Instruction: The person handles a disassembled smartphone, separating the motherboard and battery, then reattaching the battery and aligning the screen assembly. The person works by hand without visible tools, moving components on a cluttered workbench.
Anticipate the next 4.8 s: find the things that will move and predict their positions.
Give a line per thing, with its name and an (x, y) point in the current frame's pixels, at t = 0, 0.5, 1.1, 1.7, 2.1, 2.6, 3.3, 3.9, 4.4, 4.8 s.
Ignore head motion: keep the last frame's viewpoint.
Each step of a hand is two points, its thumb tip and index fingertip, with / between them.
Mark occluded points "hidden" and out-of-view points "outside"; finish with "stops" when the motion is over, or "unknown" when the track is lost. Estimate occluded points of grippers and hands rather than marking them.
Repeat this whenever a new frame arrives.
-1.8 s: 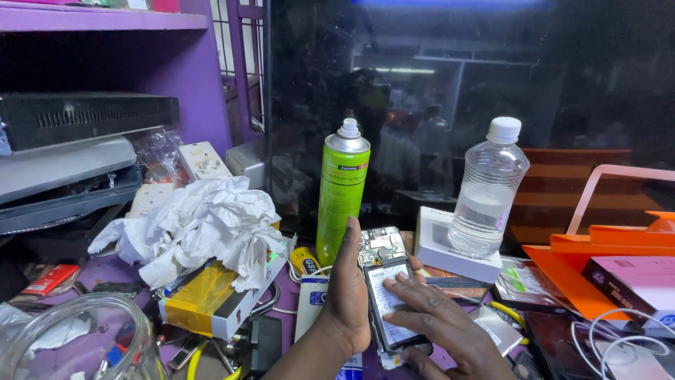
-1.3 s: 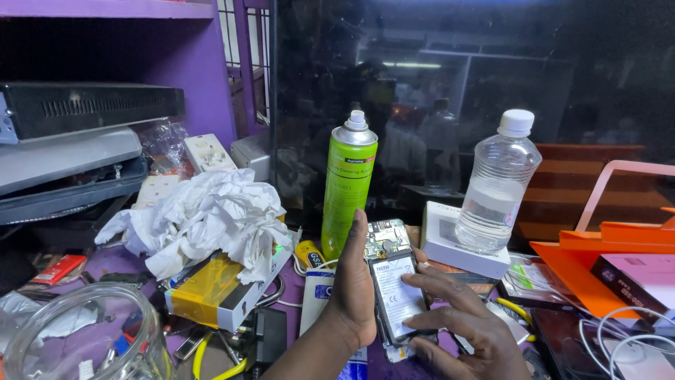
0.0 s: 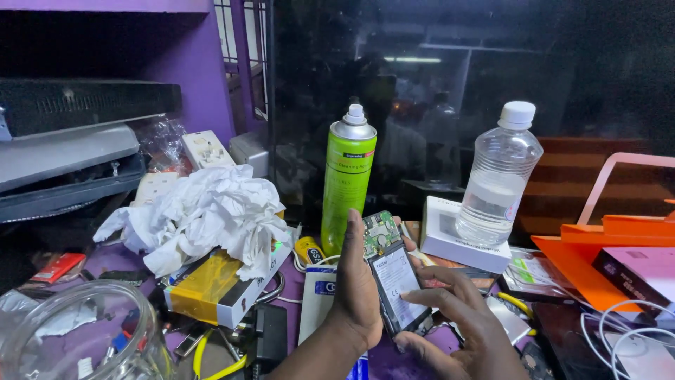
opened smartphone with green motherboard: (394, 282) (391, 275) (401, 275) (401, 280) (405, 280) (402, 283) (407, 283) (435, 264) (436, 266) (436, 259)
flat phone battery with white label: (399, 289) (395, 281) (403, 286) (405, 291) (409, 291) (405, 292) (408, 284) (437, 264) (443, 262) (443, 256)
left hand: (347, 213)/(398, 224) (335, 206)/(404, 213) (367, 230)/(406, 214) (365, 225)/(415, 222) (357, 216)/(421, 222) (352, 216)/(416, 228) (353, 215)/(406, 225) (434, 270)/(442, 241) (445, 271)/(446, 246) (452, 279)/(454, 238)
right hand: (400, 339)/(398, 301) (417, 321)/(414, 273) (407, 328)/(422, 272) (403, 338)/(414, 269) (399, 345)/(409, 272) (398, 343)/(404, 272) (439, 300)/(421, 262) (469, 283)/(454, 253) (462, 284)/(454, 250) (459, 296)/(456, 245)

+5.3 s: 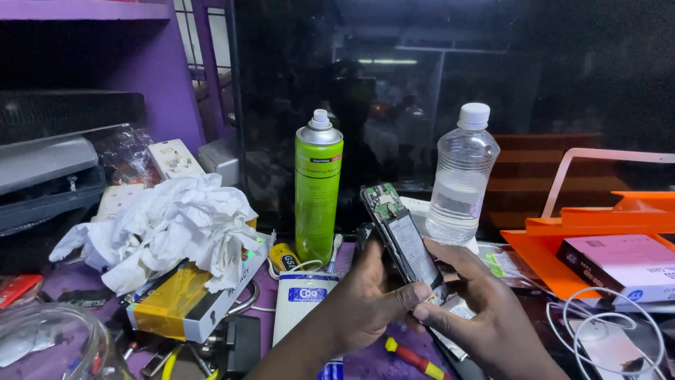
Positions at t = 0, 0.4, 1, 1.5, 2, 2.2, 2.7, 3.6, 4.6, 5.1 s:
opened smartphone with green motherboard: (404, 251) (404, 250) (383, 275) (380, 269) (388, 271) (389, 273) (394, 278) (375, 261) (381, 274) (394, 331)
flat phone battery with white label: (412, 250) (417, 250) (420, 258) (418, 263) (427, 272) (427, 275) (431, 284) (410, 255) (426, 251) (444, 248)
left hand: (423, 287)/(416, 241) (420, 275)/(393, 202) (396, 282)/(385, 253) (406, 258)/(386, 244) (417, 270)/(400, 251) (418, 271)/(408, 252) (426, 281)/(404, 262) (397, 246)/(386, 228) (399, 248)/(390, 250) (415, 338)/(400, 305)
right hand: (415, 304)/(419, 237) (429, 288)/(412, 258) (451, 266)/(447, 256) (450, 266)/(445, 258) (450, 267)/(433, 266) (451, 267)/(434, 268) (451, 269)/(432, 265) (443, 275)/(447, 262) (463, 267)/(470, 255) (482, 252)/(485, 236)

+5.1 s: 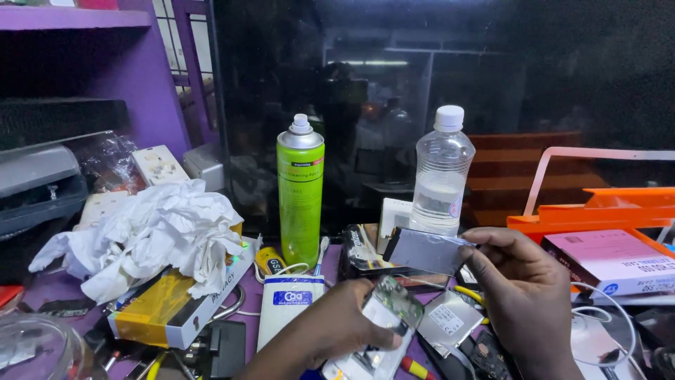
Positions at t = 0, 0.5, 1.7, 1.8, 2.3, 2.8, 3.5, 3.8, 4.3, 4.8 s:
opened smartphone with green motherboard: (377, 336) (407, 356) (405, 365) stops
flat phone battery with white label: (427, 251) (415, 265) (381, 255) (381, 254) (381, 263) (385, 265) (381, 267) (382, 269) (396, 278) (404, 285)
left hand: (399, 342)/(386, 308) outside/(406, 331) (395, 277)/(363, 208) (395, 276)/(361, 204) (406, 300)/(365, 206) (410, 302)/(375, 217) (408, 304)/(375, 240) (406, 299)/(381, 222) (418, 314)/(403, 231) (418, 338)/(416, 226)
right hand: (464, 254)/(466, 238) (449, 265)/(448, 260) (429, 289)/(420, 281) (427, 286)/(422, 285) (420, 285)/(426, 301) (426, 284)/(422, 292) (424, 289)/(424, 294) (415, 304)/(402, 293) (416, 305)/(420, 318) (427, 297)/(427, 316)

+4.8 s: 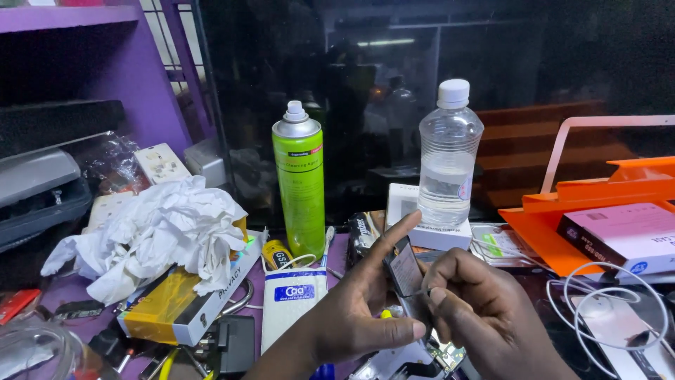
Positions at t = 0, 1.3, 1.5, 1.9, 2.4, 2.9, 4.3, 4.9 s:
flat phone battery with white label: (407, 274) (397, 258) (395, 253) (397, 252) (393, 250) (397, 257) (393, 254) (387, 249)
left hand: (421, 330)/(418, 213) (400, 278)/(387, 214) (405, 284)/(390, 218) (407, 285)/(389, 215) (397, 274)/(378, 205) (402, 274)/(391, 213) (393, 258)/(378, 216) (387, 249)/(372, 209)
right hand: (431, 286)/(433, 305) (406, 308)/(414, 285) (411, 290)/(419, 288) (416, 295)/(415, 279) (426, 297)/(408, 268) (434, 277)/(435, 221) (421, 283)/(415, 275) (418, 290)/(409, 264)

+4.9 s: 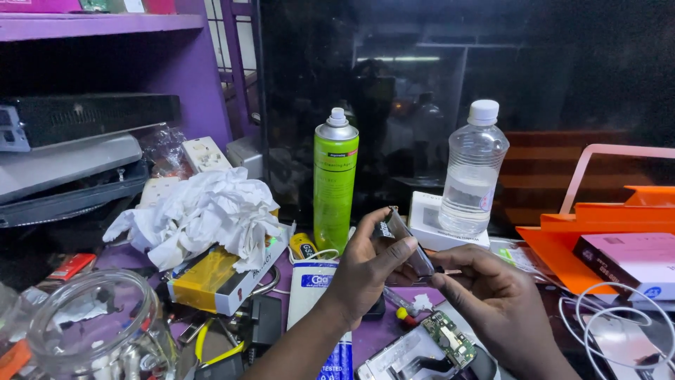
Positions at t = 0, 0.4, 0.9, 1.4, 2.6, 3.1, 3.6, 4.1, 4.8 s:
flat phone battery with white label: (409, 244) (414, 247) (414, 247) (411, 251) (415, 252) (417, 244) (423, 249) (423, 254) (406, 237)
left hand: (411, 243)/(396, 209) (417, 245)/(398, 212) (422, 261)/(395, 215) (418, 260)/(397, 219) (422, 264)/(402, 215) (430, 260)/(399, 212) (432, 257)/(426, 228) (424, 243)/(438, 248) (428, 251)/(389, 204)
right hand: (435, 283)/(429, 259) (434, 284)/(431, 264) (438, 278)/(428, 269) (432, 283)/(431, 281) (424, 289)/(420, 253) (433, 282)/(433, 258) (437, 282)/(440, 272) stops

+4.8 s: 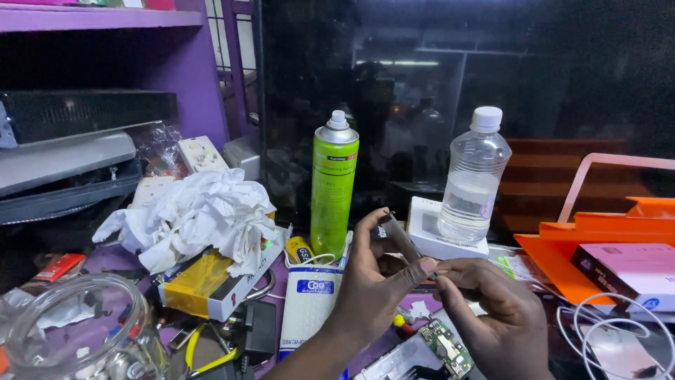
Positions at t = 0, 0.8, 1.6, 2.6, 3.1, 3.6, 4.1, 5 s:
flat phone battery with white label: (406, 246) (409, 248) (413, 251) (409, 251) (424, 270) (426, 277) (426, 283) (423, 308)
left hand: (429, 262)/(389, 211) (413, 262)/(401, 211) (424, 266)/(414, 221) (399, 260)/(411, 211) (402, 247)/(428, 262) (408, 249)/(424, 277) (411, 255)/(423, 274) (414, 260)/(433, 281)
right hand: (438, 284)/(438, 286) (435, 297)/(430, 279) (431, 293)/(430, 282) (437, 291)/(437, 269) (434, 285)/(451, 311) (419, 301)/(433, 334) (439, 276)/(443, 320) (450, 279)/(451, 323)

